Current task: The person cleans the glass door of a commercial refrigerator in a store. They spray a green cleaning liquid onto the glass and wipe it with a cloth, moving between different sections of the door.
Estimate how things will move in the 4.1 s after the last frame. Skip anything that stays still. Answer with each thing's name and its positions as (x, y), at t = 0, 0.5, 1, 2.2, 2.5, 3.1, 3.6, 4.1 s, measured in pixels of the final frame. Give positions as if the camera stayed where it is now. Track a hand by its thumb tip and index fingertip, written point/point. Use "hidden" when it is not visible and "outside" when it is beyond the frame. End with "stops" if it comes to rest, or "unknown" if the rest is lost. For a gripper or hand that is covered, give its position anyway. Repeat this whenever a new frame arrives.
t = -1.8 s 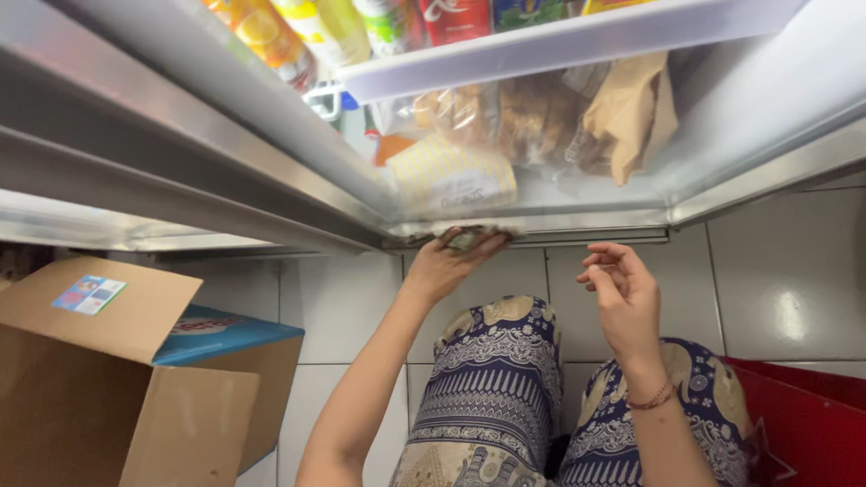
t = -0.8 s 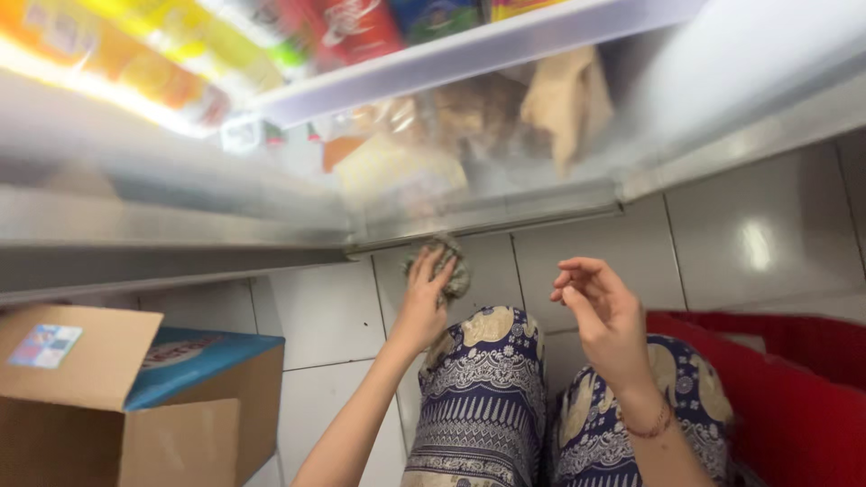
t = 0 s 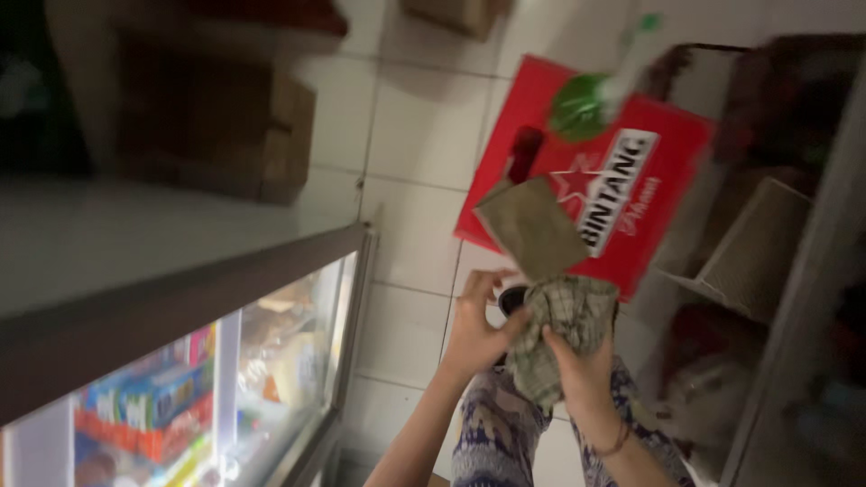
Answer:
green checked cloth: (562, 331) (606, 222) (607, 206) stops
green spray bottle: (585, 103) (607, 91) (562, 166) hidden hidden hidden hidden hidden
left hand: (522, 316)/(511, 272) (640, 114)/(577, 68) (544, 181)/(519, 193) unknown
right hand: (546, 326)/(561, 300) (605, 224)/(648, 182) (618, 286)/(662, 244) unknown

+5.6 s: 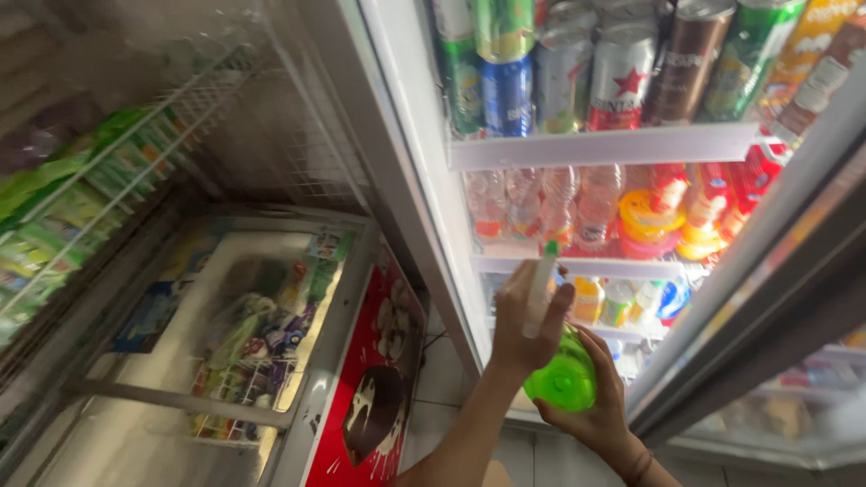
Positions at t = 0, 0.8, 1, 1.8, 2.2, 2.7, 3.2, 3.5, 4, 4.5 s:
green spray bottle: (560, 363) (543, 462) (537, 479) outside outside outside outside outside outside outside
left hand: (570, 285)/(560, 275) (532, 388)/(537, 389) (518, 402)/(527, 404) (548, 435)/(558, 452) (603, 468)/(595, 454) outside outside outside outside outside
right hand: (539, 398)/(580, 331) outside/(553, 435) outside/(545, 448) outside/(582, 484) outside outside outside outside outside outside

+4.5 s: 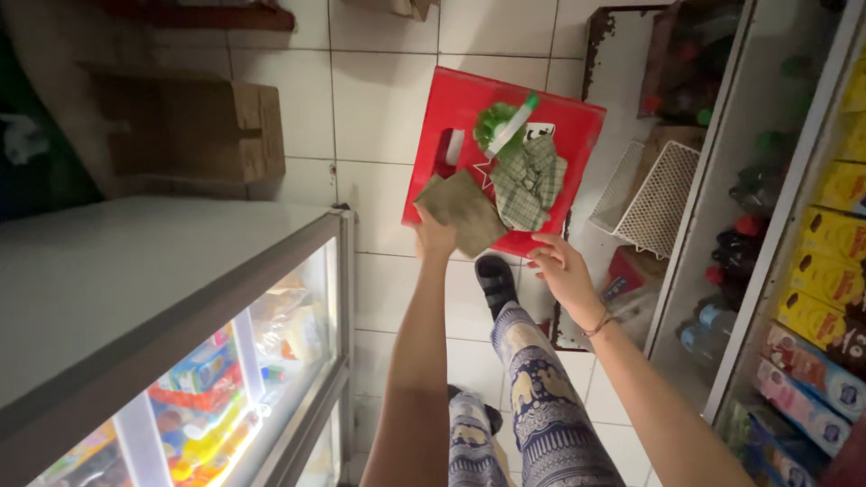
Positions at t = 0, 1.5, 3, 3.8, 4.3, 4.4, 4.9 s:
plain olive-brown folded cloth: (461, 212) outside hidden hidden hidden hidden outside
left hand: (454, 220)/(413, 195) outside unknown
right hand: (539, 256)/(533, 240) outside unknown

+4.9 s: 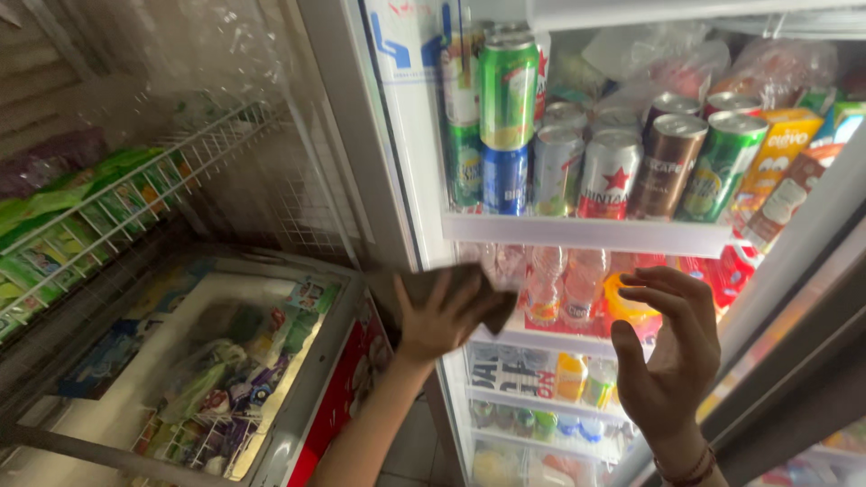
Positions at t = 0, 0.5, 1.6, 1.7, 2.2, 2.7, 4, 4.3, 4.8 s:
plain olive-brown folded cloth: (442, 296) (505, 294) (666, 169) (693, 183) (628, 351) (650, 364) (435, 296) (442, 409) (453, 369)
left hand: (494, 314)/(503, 289) (554, 324)/(579, 295) (725, 218)/(746, 173) (765, 236)/(788, 189) (659, 366)/(688, 348) (696, 395)/(729, 373) (455, 318)/(473, 302) (453, 422)/(475, 409) (455, 388)/(450, 359)
right hand: (613, 317)/(626, 290) (625, 352)/(641, 321) (772, 377)/(781, 349) (794, 382)/(807, 355) (826, 434)/(823, 407) (811, 447)/(811, 423) (558, 459)/(553, 444) (540, 486)/(538, 470) outside/(518, 472)

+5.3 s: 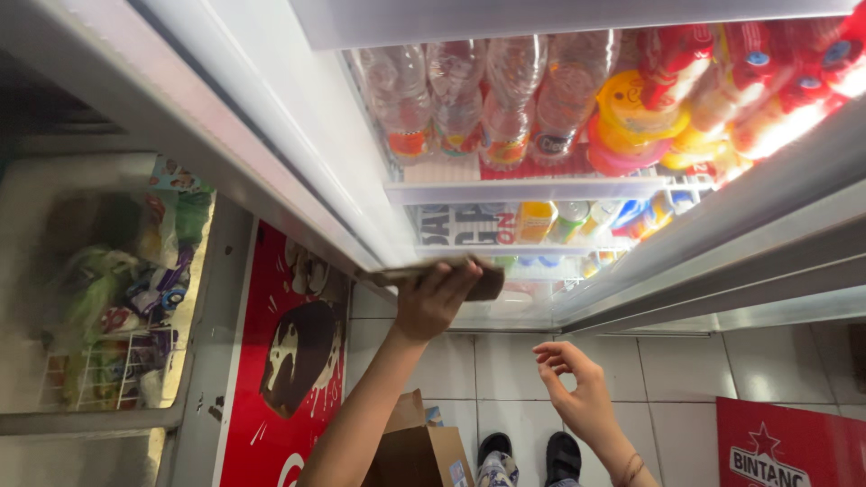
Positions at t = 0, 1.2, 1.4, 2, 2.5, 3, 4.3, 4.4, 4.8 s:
plain olive-brown folded cloth: (436, 277) (528, 316) (505, 266) (535, 322) (545, 320) (511, 286) (433, 308) (445, 315) (460, 322)
left hand: (466, 280)/(477, 261) (543, 318)/(560, 312) (533, 265)/(530, 255) (549, 333)/(571, 328) (561, 332)/(579, 325) (518, 296)/(536, 293) (448, 318)/(456, 305) (450, 319)/(465, 313) (473, 334)/(486, 328)
right hand: (542, 366)/(536, 351) (589, 335)/(591, 329) (592, 320)/(593, 312) (604, 365)/(607, 358) (588, 359)/(588, 352) (558, 353)/(558, 345) (512, 354)/(510, 346) (517, 354)/(515, 346) (538, 364)/(536, 357)

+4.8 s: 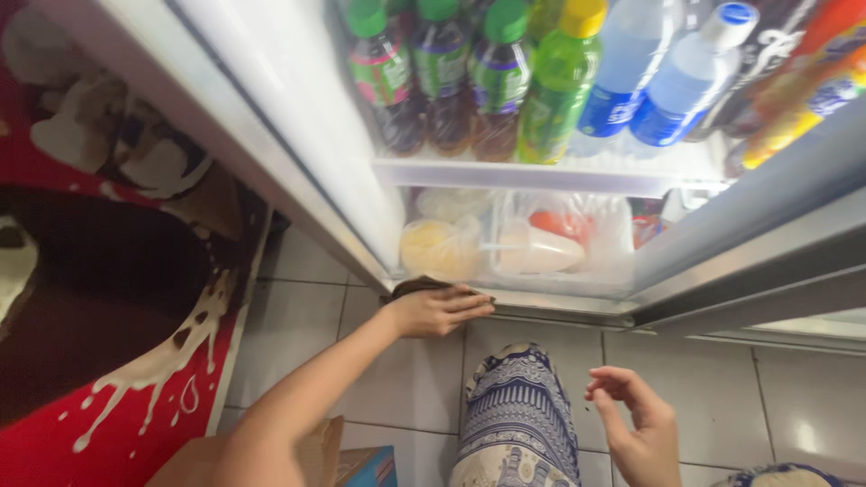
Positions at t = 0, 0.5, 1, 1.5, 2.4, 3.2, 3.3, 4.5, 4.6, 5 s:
plain olive-brown folded cloth: (430, 289) (534, 272) (583, 276) (580, 309) (600, 309) outside outside hidden hidden hidden
left hand: (456, 316)/(483, 307) (556, 290)/(586, 272) (605, 297)/(651, 291) (603, 330)/(621, 317) (618, 321)/(649, 305) outside outside outside outside outside
right hand: (598, 391)/(594, 374) (591, 402)/(587, 387) (635, 398)/(631, 382) (680, 393)/(676, 376) (655, 414)/(651, 399) outside outside unknown

